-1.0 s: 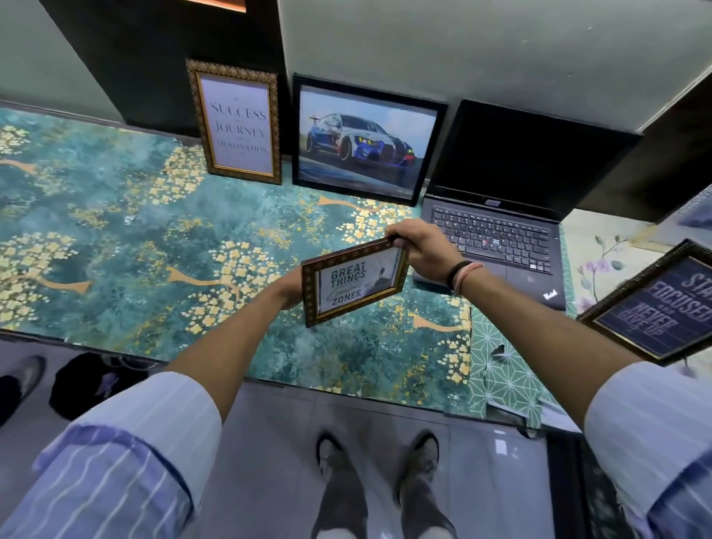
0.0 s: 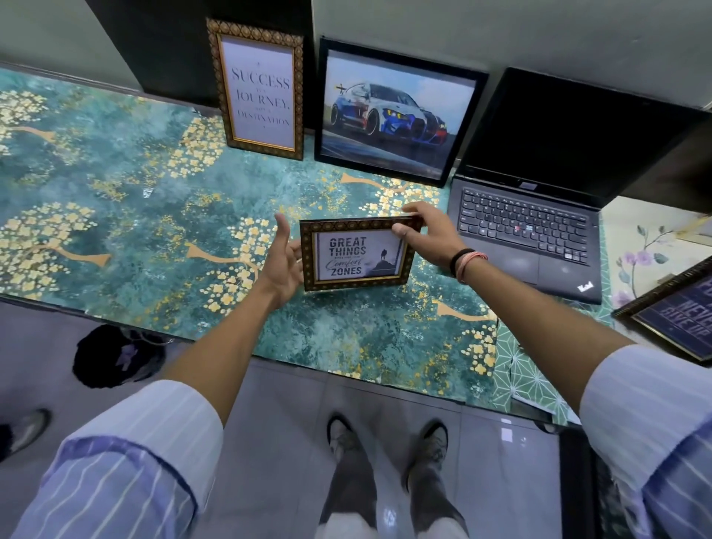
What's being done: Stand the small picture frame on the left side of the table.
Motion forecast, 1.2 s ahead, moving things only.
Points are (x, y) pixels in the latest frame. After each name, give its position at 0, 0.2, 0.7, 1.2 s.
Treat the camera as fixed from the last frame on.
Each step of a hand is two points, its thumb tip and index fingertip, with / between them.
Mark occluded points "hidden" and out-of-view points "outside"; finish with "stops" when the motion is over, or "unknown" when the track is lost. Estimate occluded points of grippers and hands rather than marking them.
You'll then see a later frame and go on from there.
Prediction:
left hand: (285, 217)/(325, 243) (293, 238)/(323, 247) (272, 241)/(300, 265) (390, 336)/(410, 355)
right hand: (395, 227)/(402, 214) (394, 249)/(400, 246) (426, 253)/(431, 255) (633, 350)/(584, 353)

